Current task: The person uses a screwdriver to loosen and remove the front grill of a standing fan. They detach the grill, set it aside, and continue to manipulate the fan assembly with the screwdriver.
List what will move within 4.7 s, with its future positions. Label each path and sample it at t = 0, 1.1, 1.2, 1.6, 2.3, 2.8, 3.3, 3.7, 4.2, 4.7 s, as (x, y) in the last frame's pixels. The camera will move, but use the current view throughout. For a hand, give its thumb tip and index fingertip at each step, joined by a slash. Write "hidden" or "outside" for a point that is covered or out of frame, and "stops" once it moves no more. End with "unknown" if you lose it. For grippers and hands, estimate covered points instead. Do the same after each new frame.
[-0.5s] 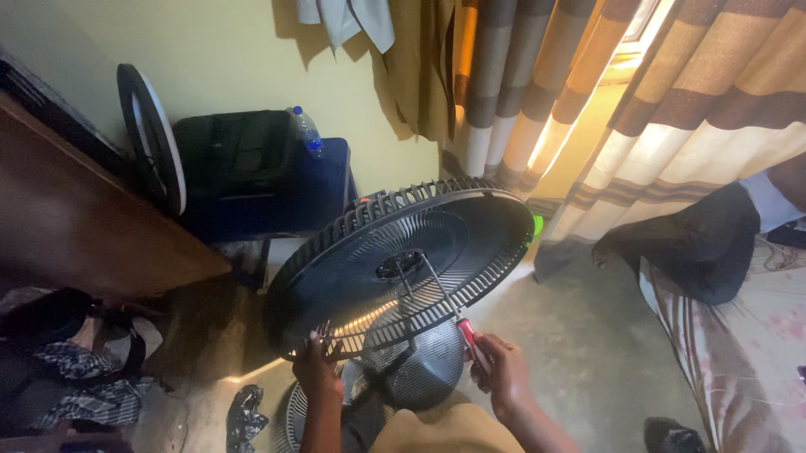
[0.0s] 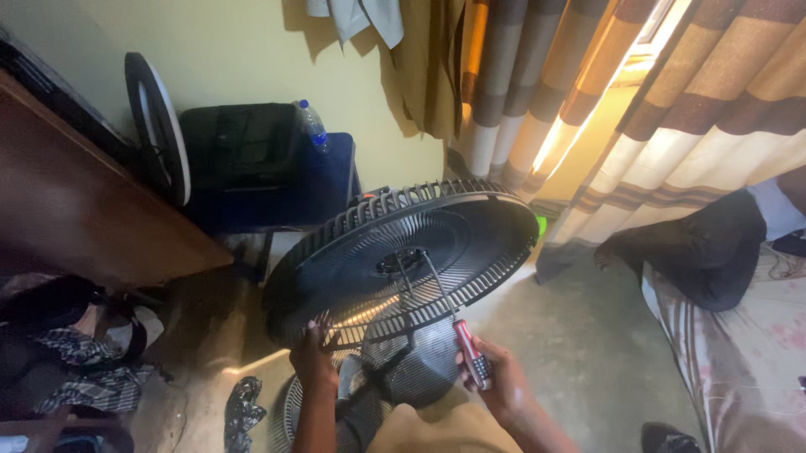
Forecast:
left hand: (312, 324)/(316, 321) (344, 327)/(345, 324) (348, 329)/(346, 323) (344, 328)/(363, 340) (401, 267)/(412, 267) (404, 266)/(411, 266) (406, 266)/(411, 271) (432, 300)/(447, 291) (444, 301)/(453, 304) (444, 302)/(455, 302)
right hand: (475, 340)/(460, 344) (470, 336)/(460, 339) (473, 332)/(461, 336) (463, 339)/(455, 338) (465, 339)/(469, 331) (462, 347)/(465, 332) (479, 327)/(461, 329) (472, 328)/(463, 332) (454, 344)/(463, 326) (455, 345)/(463, 321)

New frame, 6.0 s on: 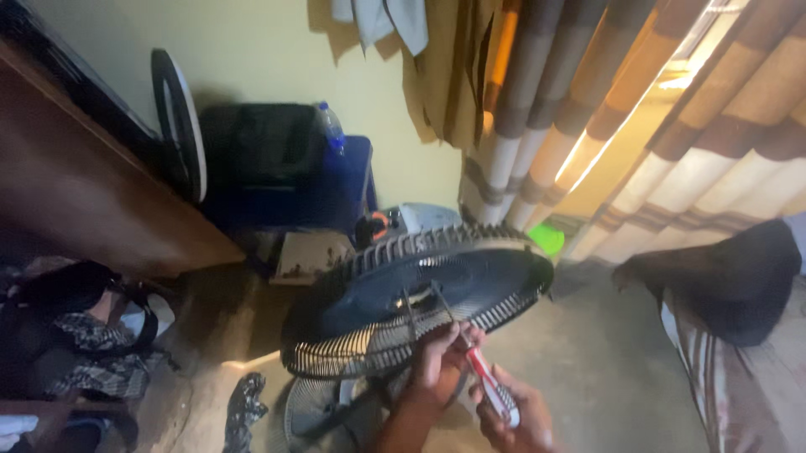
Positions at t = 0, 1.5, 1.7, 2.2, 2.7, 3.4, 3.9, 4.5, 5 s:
left hand: (452, 324)/(463, 325) (452, 321)/(464, 323) (440, 321)/(455, 322) (439, 313)/(449, 293) (438, 306)/(440, 285) (435, 305)/(439, 285) (434, 304)/(439, 286) (434, 302)/(440, 287) (401, 297)/(416, 305)
right hand: (491, 377)/(473, 370) (471, 374)/(482, 350) (496, 367)/(481, 360) (474, 400)/(480, 368) (476, 395)/(476, 363) (475, 392)/(473, 366) (473, 392)/(472, 366) (463, 390)/(479, 350) (460, 379)/(474, 342)

